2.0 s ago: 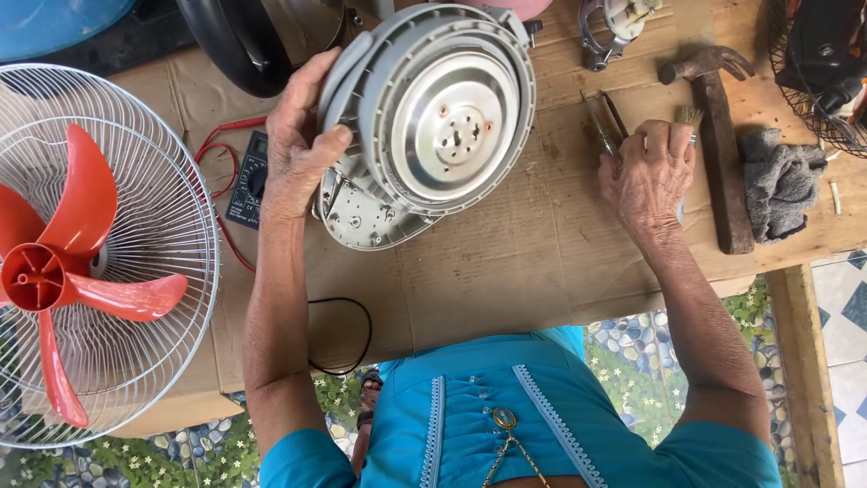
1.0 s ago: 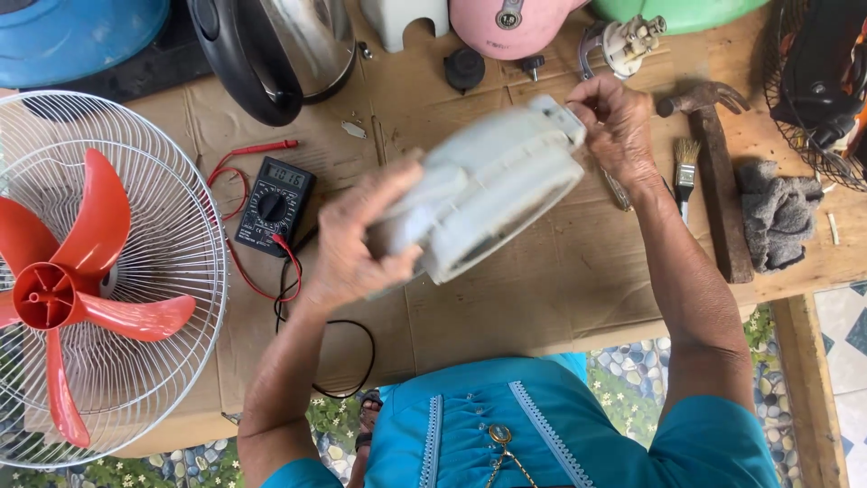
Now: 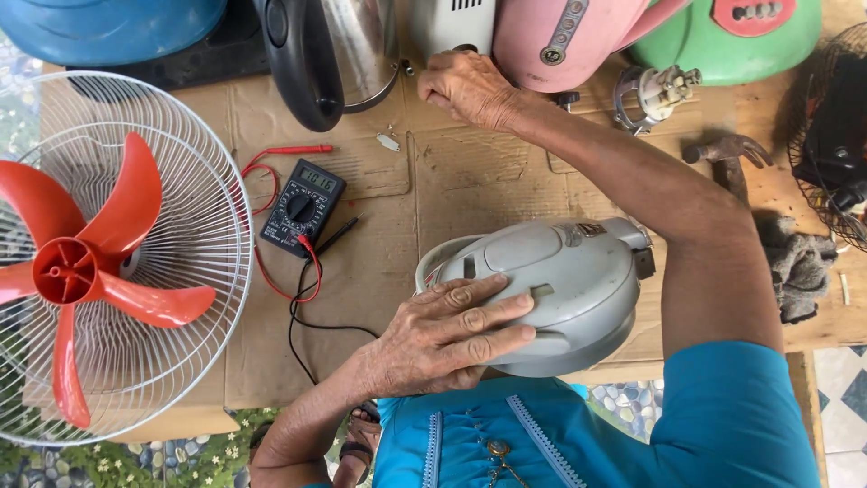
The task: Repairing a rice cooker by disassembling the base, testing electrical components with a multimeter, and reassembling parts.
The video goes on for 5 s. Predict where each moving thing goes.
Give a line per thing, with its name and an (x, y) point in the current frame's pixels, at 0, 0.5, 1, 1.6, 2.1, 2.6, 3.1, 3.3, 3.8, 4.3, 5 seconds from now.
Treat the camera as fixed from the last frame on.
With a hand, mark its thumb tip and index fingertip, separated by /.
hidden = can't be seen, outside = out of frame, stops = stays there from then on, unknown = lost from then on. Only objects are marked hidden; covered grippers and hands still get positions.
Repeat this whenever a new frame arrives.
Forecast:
grey cooker lid with steel inner plate: (542, 296) (538, 294) (535, 291) (531, 226) (499, 179) (494, 169) (500, 162) (501, 162) (498, 164) (530, 195) (526, 199)
left hand: (495, 345)/(527, 329) (483, 335)/(522, 327) (478, 324)/(522, 310) (475, 241)/(503, 170) (434, 158)/(464, 93) (437, 139)/(455, 81) (460, 123)/(471, 75) (460, 122)/(473, 77) (458, 121)/(476, 98) (465, 177)/(459, 141) (450, 187)/(445, 165)
right hand: (452, 85)/(439, 103) (468, 95)/(455, 92) (811, 243)/(782, 267) (794, 436)/(741, 451) (626, 241)/(632, 224) (594, 206)/(595, 167) (591, 201)/(593, 161) (591, 203)/(596, 162) (594, 202)/(599, 154) (628, 187)/(620, 142) (597, 169)/(606, 128)

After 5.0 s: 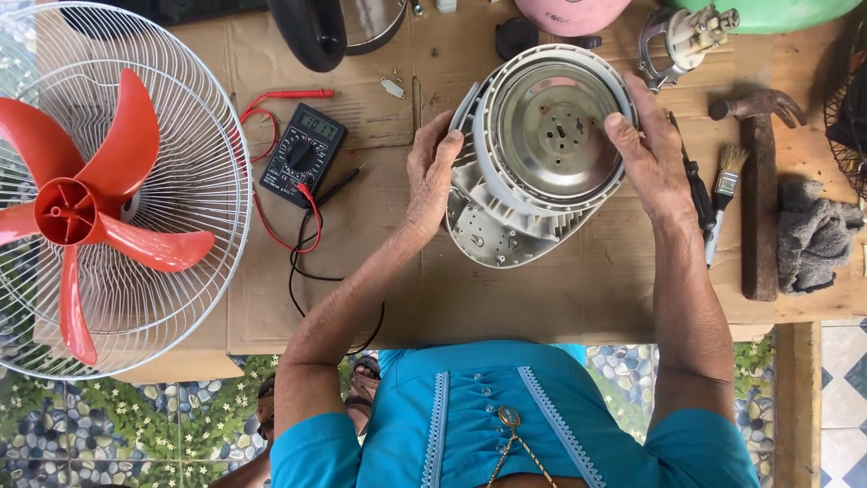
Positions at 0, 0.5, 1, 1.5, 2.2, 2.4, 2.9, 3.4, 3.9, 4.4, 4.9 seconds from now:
small white plastic latch piece: (392, 88) (392, 87) (389, 87) (395, 105) (387, 113) (385, 112) (393, 114) (473, 136) (545, 164) (544, 157) (549, 154)
left hand: (457, 136)/(452, 114) (384, 100)/(383, 87) (398, 101)/(376, 81) (389, 107)/(394, 94) (383, 119)/(383, 99) (383, 118)/(380, 100) (390, 116)/(384, 97) (453, 136)/(465, 115) (495, 164)/(519, 157) (505, 167)/(533, 153) (509, 168)/(536, 153)
right hand: (615, 116)/(628, 74) (661, 122)/(654, 101) (674, 105)/(664, 119) (443, 74)/(433, 92) (396, 69)/(406, 66) (410, 59)/(409, 69) (431, 56)/(416, 62) (580, 86)/(578, 73) (542, 161)/(578, 138) (539, 157)/(575, 143) (536, 152)/(572, 141)

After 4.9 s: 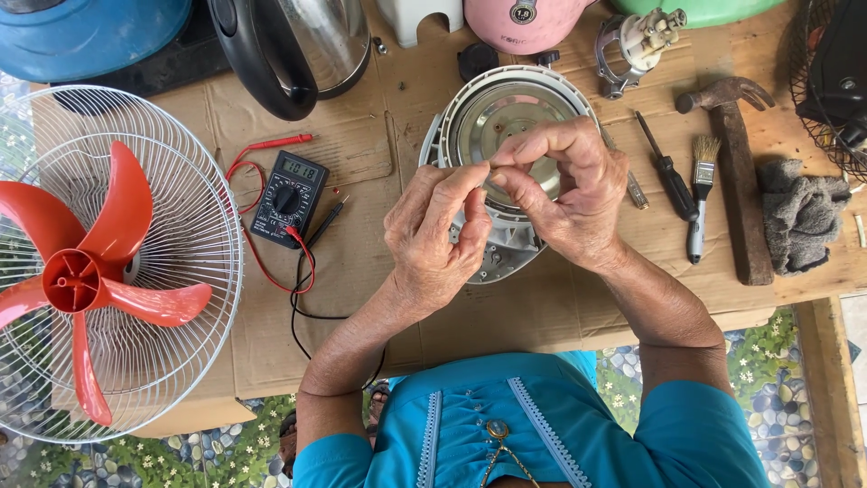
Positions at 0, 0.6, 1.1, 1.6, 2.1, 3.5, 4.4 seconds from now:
small white plastic latch piece: (482, 176) hidden hidden hidden (484, 179) (437, 177) (369, 197)
left hand: (469, 187)/(490, 171) (467, 189)/(490, 176) (467, 195)/(496, 176) (475, 198)/(499, 182) (478, 180)/(487, 165) (439, 178)/(422, 159) (367, 198)/(359, 182)
right hand: (492, 169)/(523, 155) (480, 175)/(488, 166) (484, 179)/(492, 171) (488, 178)/(495, 174) (481, 172)/(490, 160) (431, 162)/(433, 158) (384, 102)/(375, 111)

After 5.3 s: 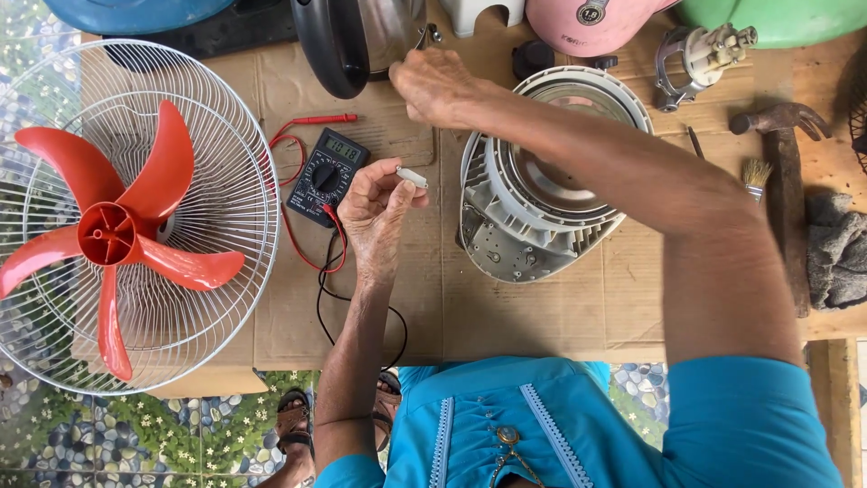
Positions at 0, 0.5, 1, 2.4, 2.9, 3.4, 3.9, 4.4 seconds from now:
small white plastic latch piece: (412, 178) (465, 196) (480, 201) (482, 191) (478, 193) (477, 194) (479, 192) (486, 194)
left hand: (408, 183)/(399, 165) (466, 204)/(453, 175) (480, 206)/(469, 179) (483, 196)/(472, 175) (481, 197)/(470, 179) (478, 197)/(467, 180) (480, 195)/(469, 177) (485, 198)/(474, 179)
right hand: (423, 97)/(419, 96) (501, 194)/(497, 190) (501, 211)/(498, 204) (495, 202)/(502, 193) (486, 205)/(491, 196) (486, 203)/(492, 197) (492, 200)/(494, 193) (495, 179)/(499, 185)

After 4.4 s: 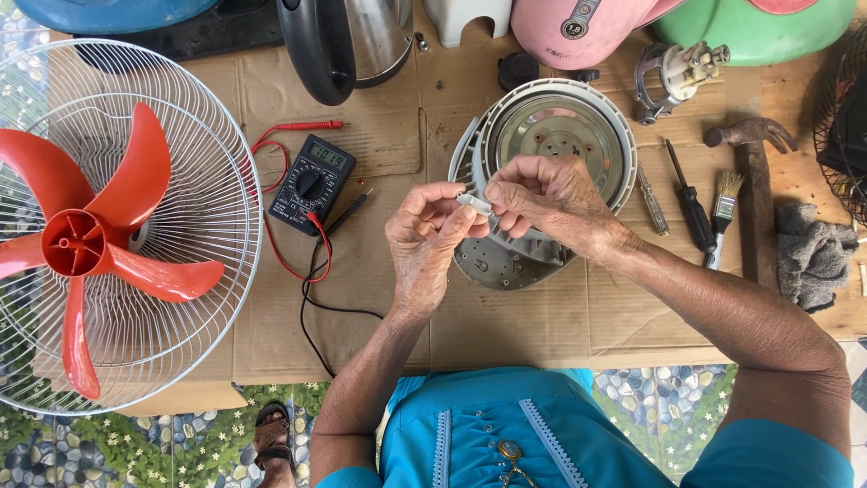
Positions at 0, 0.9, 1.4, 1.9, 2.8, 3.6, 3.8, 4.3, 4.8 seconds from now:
small white plastic latch piece: (474, 203) (484, 206) (484, 215) (489, 220) (481, 227) (468, 193) (473, 192) (493, 181) (507, 180)
left hand: (473, 207)/(462, 189) (476, 200)/(472, 186) (479, 206)/(482, 193) (490, 217)/(488, 200) (486, 227)/(484, 209) (467, 200)/(463, 176) (471, 195)/(468, 171) (491, 181)/(487, 161) (504, 171)/(503, 155)
right hand: (483, 189)/(487, 195) (470, 203)/(474, 191) (483, 192)/(483, 192) (487, 201)/(485, 206) (477, 211)/(477, 212) (472, 184)/(476, 166) (471, 184)/(475, 166) (491, 176)/(496, 153) (497, 170)/(504, 149)

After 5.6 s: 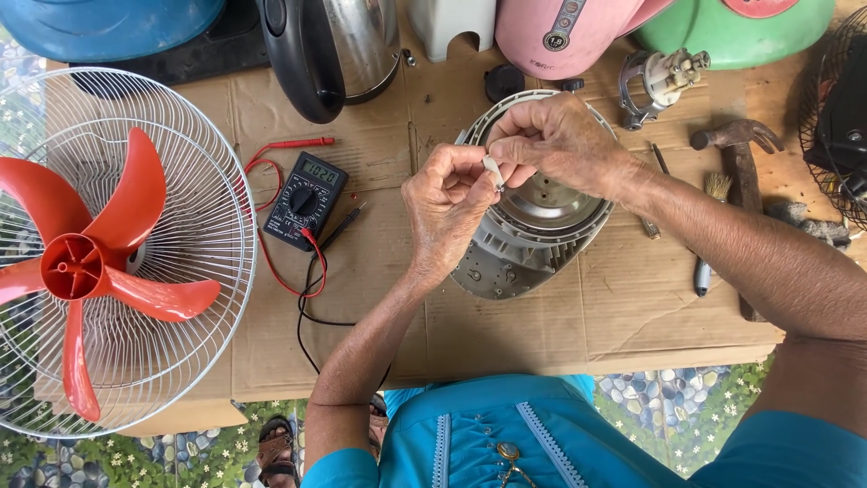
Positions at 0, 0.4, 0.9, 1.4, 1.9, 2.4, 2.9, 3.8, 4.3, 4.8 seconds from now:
small white plastic latch piece: (493, 171) (492, 169) (493, 170) (492, 171) (490, 172) (497, 174) (501, 176) (502, 177) (485, 171) (444, 164)
left hand: (496, 170)/(491, 169) (492, 170)/(491, 166) (496, 167)/(489, 166) (489, 169)/(490, 167) (489, 172)/(466, 144) (499, 173)/(474, 150) (499, 171)/(493, 175) (502, 172)/(495, 174) (486, 169)/(479, 167) (441, 160)/(437, 162)
right hand: (489, 152)/(489, 156) (483, 151)/(490, 152) (485, 150)/(487, 146) (485, 151)/(488, 153) (482, 155)/(481, 153) (490, 158)/(488, 157) (490, 160)/(492, 159) (498, 157)/(492, 156) (504, 154)/(496, 153) (512, 169)/(505, 166)

